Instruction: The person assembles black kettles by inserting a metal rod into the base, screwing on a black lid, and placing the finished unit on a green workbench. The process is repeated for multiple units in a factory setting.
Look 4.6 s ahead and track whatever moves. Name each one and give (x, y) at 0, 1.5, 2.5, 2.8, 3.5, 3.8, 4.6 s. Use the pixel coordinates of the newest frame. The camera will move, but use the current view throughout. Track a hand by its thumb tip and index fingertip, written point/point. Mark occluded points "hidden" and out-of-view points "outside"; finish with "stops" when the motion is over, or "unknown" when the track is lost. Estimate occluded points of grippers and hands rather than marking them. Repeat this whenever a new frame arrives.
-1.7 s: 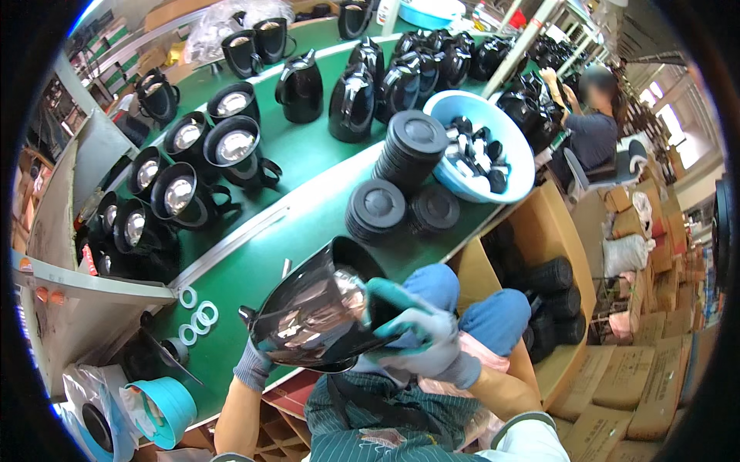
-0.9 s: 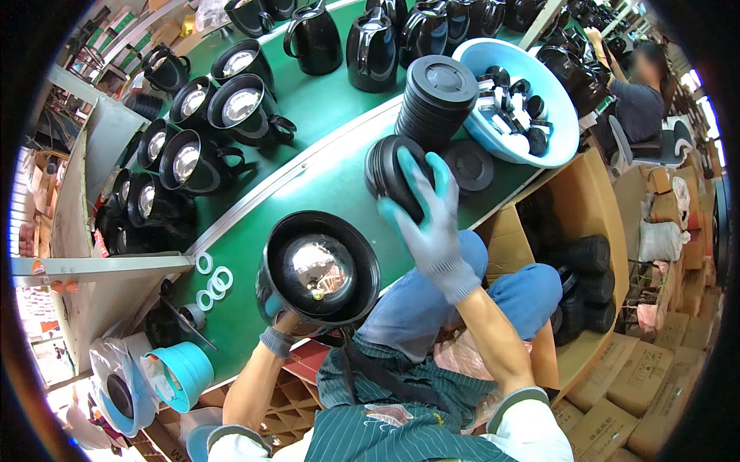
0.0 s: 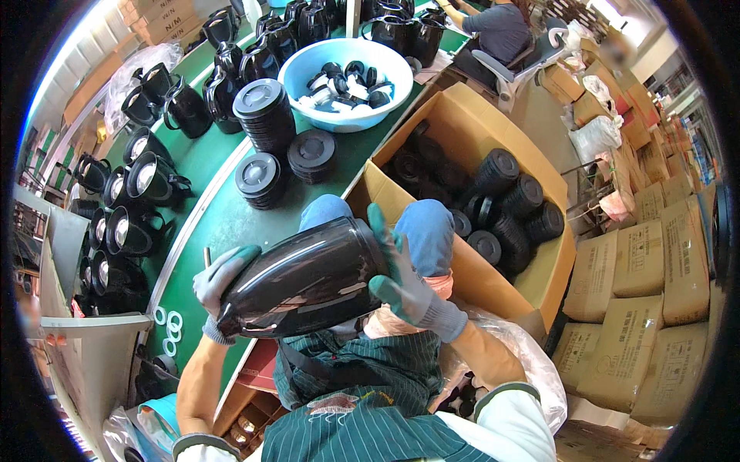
black kettle: (301, 281) (272, 277) (305, 283) (285, 279) (198, 299) (187, 287) (352, 262)
round black base lid: (376, 260) (324, 257) (389, 267) (360, 259) (171, 276) (170, 283) (364, 205)
left hand: (257, 275)/(249, 255) (255, 271)/(256, 254) (242, 272)/(247, 261) (234, 272)/(232, 250) (228, 294)/(238, 283) (220, 286)/(230, 279) (330, 337)/(323, 291)
right hand: (361, 285)/(372, 219) (359, 281)/(347, 213) (383, 312)/(379, 226) (354, 246)/(331, 227) (242, 313)/(213, 286) (234, 318)/(208, 299) (419, 224)/(395, 205)

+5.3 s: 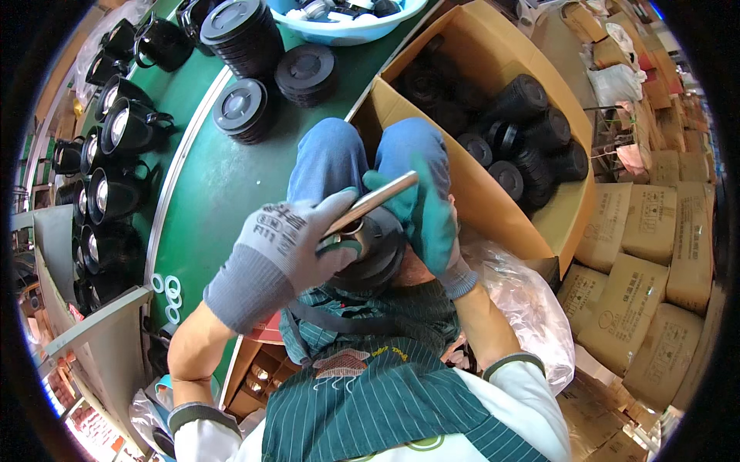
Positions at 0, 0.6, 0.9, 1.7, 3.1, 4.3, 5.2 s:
black kettle: (364, 263) (364, 263) (364, 263) (340, 228) (185, 54) stops
black kettle: (132, 128) (132, 128) (132, 128) (132, 128) (138, 132) (229, 251) (237, 274)
round black base lid: (368, 246) (368, 246) (368, 246) (354, 204) hidden hidden hidden
round black base lid: (239, 105) (239, 105) (239, 105) (239, 105) (239, 105) (237, 108) (252, 261)
metal T-handle wrench: (356, 215) (350, 222) (359, 243) (208, 225) (188, 212) stops
left hand: (347, 249)/(345, 189) (346, 257)/(320, 200) (338, 267)/(330, 197) (219, 245)/(194, 236) (144, 169)/(134, 153) (240, 266)/(235, 243) (252, 295)/(264, 248)
right hand: (408, 201)/(403, 162) (361, 153)/(328, 156) (410, 188)/(375, 187) (365, 286)/(368, 168) (199, 205)/(187, 150) (231, 137)/(251, 79) (307, 320)/(245, 276)

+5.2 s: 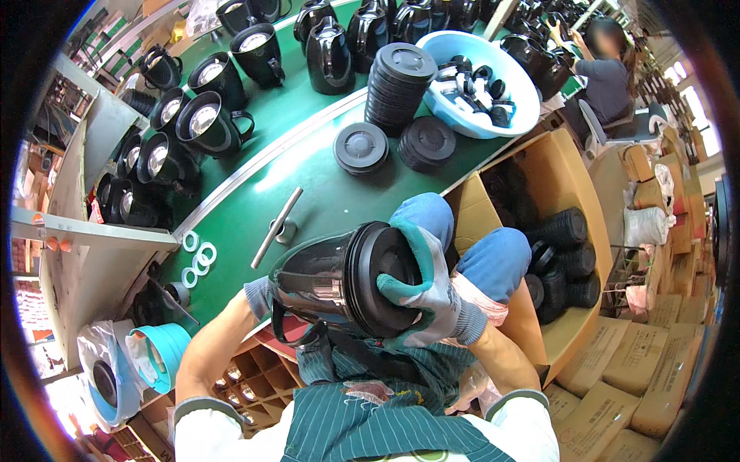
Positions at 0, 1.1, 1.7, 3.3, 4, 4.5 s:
black kettle: (330, 281) (380, 262) (367, 272) (425, 324) (416, 332) (416, 332)
round black base lid: (385, 280) (452, 260) (451, 278) (446, 309) (437, 318) (437, 318)
metal T-handle wrench: (279, 228) (279, 228) (279, 228) (295, 207) (451, 307) (447, 302)
left hand: (324, 304)/(351, 270) (329, 240)/(333, 218) (312, 246)/(317, 224) (299, 227)/(292, 213) (435, 326)/(435, 290) (445, 258)/(457, 246)
right hand: (389, 344)/(375, 288) (450, 235)/(429, 217) (476, 291)/(462, 224) (469, 307)/(458, 247) (493, 285)/(468, 268) (485, 337)/(470, 346)

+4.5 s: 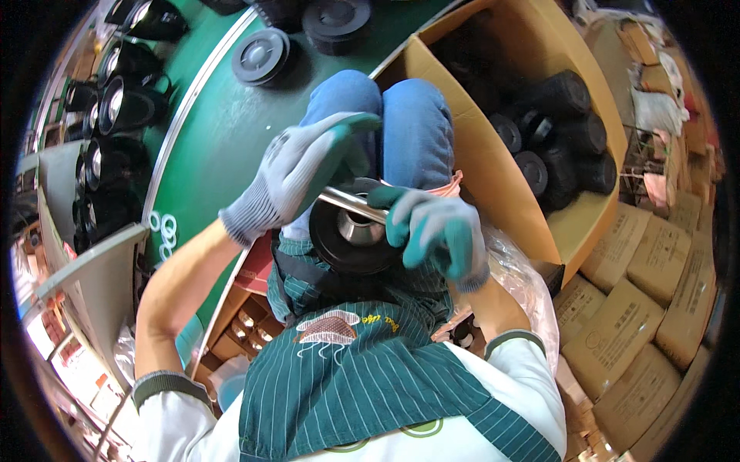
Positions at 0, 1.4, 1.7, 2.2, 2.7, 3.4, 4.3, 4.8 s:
black kettle: (353, 240) (353, 240) (353, 240) (353, 240) (350, 237) (146, 53) (178, 15) (178, 15)
black kettle: (156, 18) (156, 18) (156, 18) (156, 18) (156, 18) (156, 18) hidden (134, 107)
round black base lid: (355, 226) (355, 226) (355, 226) (355, 226) (351, 211) (185, 19) hidden hidden
metal T-handle wrench: (355, 209) (376, 152) (358, 163) (369, 194) (190, 166) (182, 177) stops
left hand: (338, 146)/(366, 123) (383, 225)/(352, 205) (372, 217)/(330, 161) (350, 210)/(369, 151) (200, 177)/(182, 169) (161, 82)/(132, 73) (105, 26)/(101, 16) (128, 192)/(115, 156)
right hand: (436, 251)/(422, 263) (401, 130)/(381, 117) (373, 111)/(359, 134) (422, 214)/(424, 176) (356, 270)/(352, 218) (276, 67)/(257, 78) (293, 102)/(274, 110) (175, 159)/(142, 117)

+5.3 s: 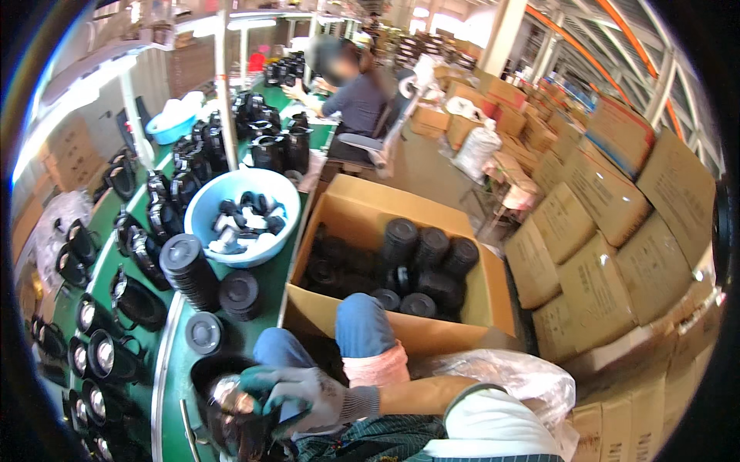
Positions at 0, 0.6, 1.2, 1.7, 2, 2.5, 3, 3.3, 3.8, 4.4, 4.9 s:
black kettle: (235, 404) (247, 455) (240, 441) (252, 437) (266, 429) (270, 431) (265, 426) (263, 419) (270, 417) (352, 374) (345, 382)
round black base lid: (203, 333) (203, 333) (220, 410) (271, 407) (311, 395) (309, 387) (305, 387) (294, 380) (309, 384) (326, 354) (338, 333)
left hand: (238, 446)/(223, 429) (247, 459)/(238, 439) (265, 446)/(246, 424) (263, 449)/(248, 427) (234, 435)/(223, 423) (235, 441)/(227, 426) (234, 434)/(224, 420) (233, 427)/(217, 414) (227, 429)/(226, 408) (335, 434)/(297, 365) (316, 449)/(310, 422)
right hand: (286, 436)/(274, 409) (218, 396)/(200, 362) (258, 434)/(205, 397) (309, 444)/(252, 380) (312, 396)/(300, 370) (302, 389)/(283, 362) (305, 392)/(287, 358) (284, 385)/(265, 352) (326, 404)/(289, 354) (369, 331)/(346, 333) (358, 351)/(321, 338)

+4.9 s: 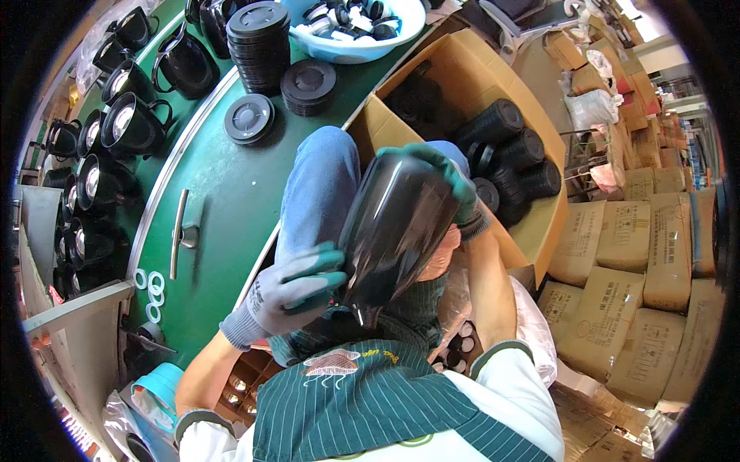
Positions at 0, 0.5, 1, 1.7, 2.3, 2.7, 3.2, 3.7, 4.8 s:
black kettle: (393, 231) (356, 246) (347, 258) (347, 258) (347, 258) (347, 258) (347, 258) (347, 258) (196, 132)
round black base lid: (422, 167) (358, 225) (350, 242) (350, 242) (350, 242) (350, 242) (350, 242) (350, 242) (256, 65)
metal T-handle wrench: (182, 234) (198, 201) (342, 192) (347, 206) (350, 211) (349, 208) (361, 220) (256, 143) hidden
left hand: (315, 298)/(330, 264) (202, 216)/(194, 205) (315, 227)/(321, 186) (358, 248)/(313, 205) (345, 229)/(324, 180) (343, 166)/(355, 174) (432, 185)/(431, 194) (239, 154)/(245, 146) (171, 186)/(137, 165)
right hand: (434, 202)/(396, 163) (372, 264)/(357, 158) (410, 168)/(370, 142) (332, 161)/(310, 156) (352, 161)/(327, 163) (429, 269)/(402, 276) (312, 306)/(309, 301) (371, 283)/(391, 201) (311, 128)/(280, 129)

